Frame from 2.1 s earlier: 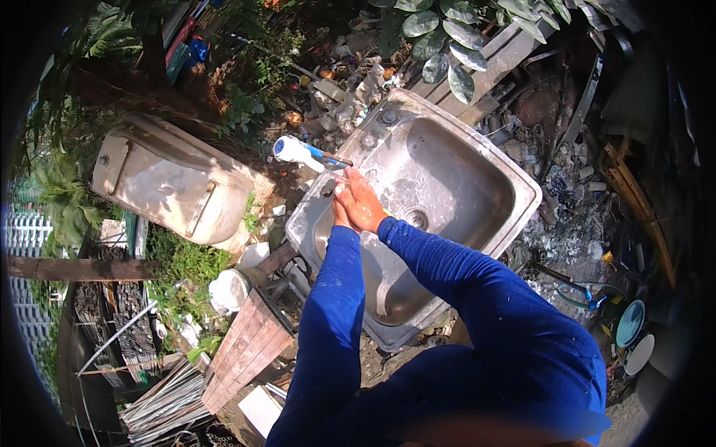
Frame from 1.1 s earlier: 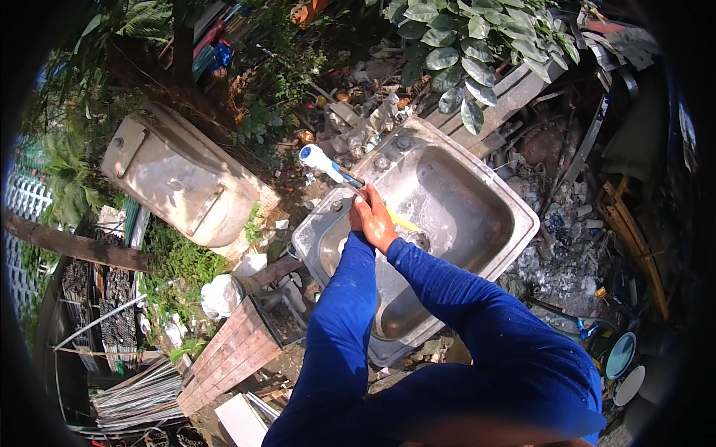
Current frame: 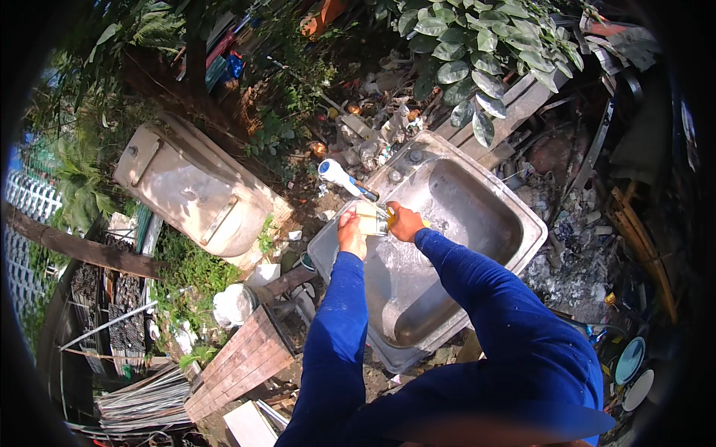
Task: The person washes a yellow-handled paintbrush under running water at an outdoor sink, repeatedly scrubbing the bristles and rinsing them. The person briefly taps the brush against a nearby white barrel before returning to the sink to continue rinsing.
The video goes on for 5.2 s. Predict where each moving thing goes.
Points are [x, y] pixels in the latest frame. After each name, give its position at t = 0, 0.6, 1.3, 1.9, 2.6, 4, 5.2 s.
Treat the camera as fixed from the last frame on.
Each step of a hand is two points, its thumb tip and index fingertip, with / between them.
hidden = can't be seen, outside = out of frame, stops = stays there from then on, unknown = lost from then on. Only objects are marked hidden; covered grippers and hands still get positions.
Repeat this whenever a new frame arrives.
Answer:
yellow-handled paintbrush: [383, 221] [435, 214] [495, 219] [592, 206] [555, 357] hidden hidden
white and blue faucet knob: [327, 169] [327, 169] [321, 174] [322, 167] [295, 143] hidden hidden
left hand: [359, 215]/[358, 207] [374, 204]/[376, 202] [323, 184]/[328, 167] [316, 181]/[334, 157] [304, 398]/[300, 391] [613, 440]/[614, 437] unknown
right hand: [391, 226]/[390, 207] [447, 225]/[445, 206] [499, 235]/[496, 231] [592, 236]/[586, 217] [557, 373]/[560, 361] unknown

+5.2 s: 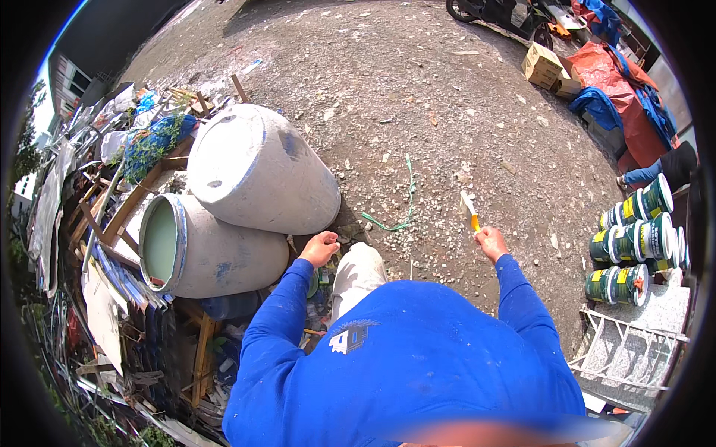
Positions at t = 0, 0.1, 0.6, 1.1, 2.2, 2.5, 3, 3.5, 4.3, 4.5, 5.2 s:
yellow-handled paintbrush: [472, 216] [459, 173] [457, 134] [394, 45] [306, 14] [258, 0] [235, 2] [218, 4] [222, 18] [199, 18] [200, 25]
left hand: [337, 247]/[335, 239] [341, 230]/[339, 222] [343, 71]/[346, 66] [298, 97]/[297, 100] [255, 48]/[256, 51] [241, 52]/[241, 54] [213, 24]/[213, 25] [215, 42]/[215, 43] [183, 42]/[183, 44] [189, 40]/[189, 41] [162, 45]/[162, 46]
right hand: [475, 235]/[477, 241] [465, 197]/[467, 203] [460, 144]/[459, 147] [396, 53]/[401, 55] [309, 15]/[313, 15] [265, 0]/outside [286, 13]/[289, 13] [222, 4]/[225, 3] [223, 18]/[226, 18] [202, 17]/[204, 17] [202, 25]/[203, 24]

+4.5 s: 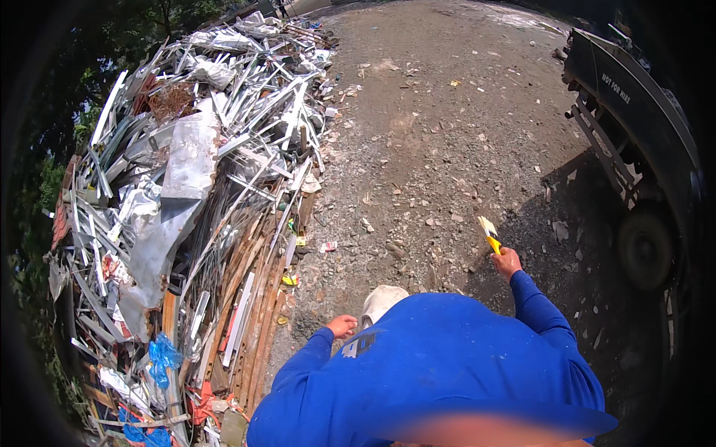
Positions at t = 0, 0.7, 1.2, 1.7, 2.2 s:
yellow-handled paintbrush: [491, 237] [490, 192] [452, 88] [433, 68] [420, 50]
left hand: [353, 323]/[355, 320] [357, 129]/[357, 129] [365, 116]/[364, 119] [352, 76]/[351, 78] [361, 54]/[361, 56]
right hand: [492, 258]/[497, 262] [489, 207]/[491, 211] [453, 93]/[458, 96] [435, 70]/[437, 73] [421, 53]/[424, 55]

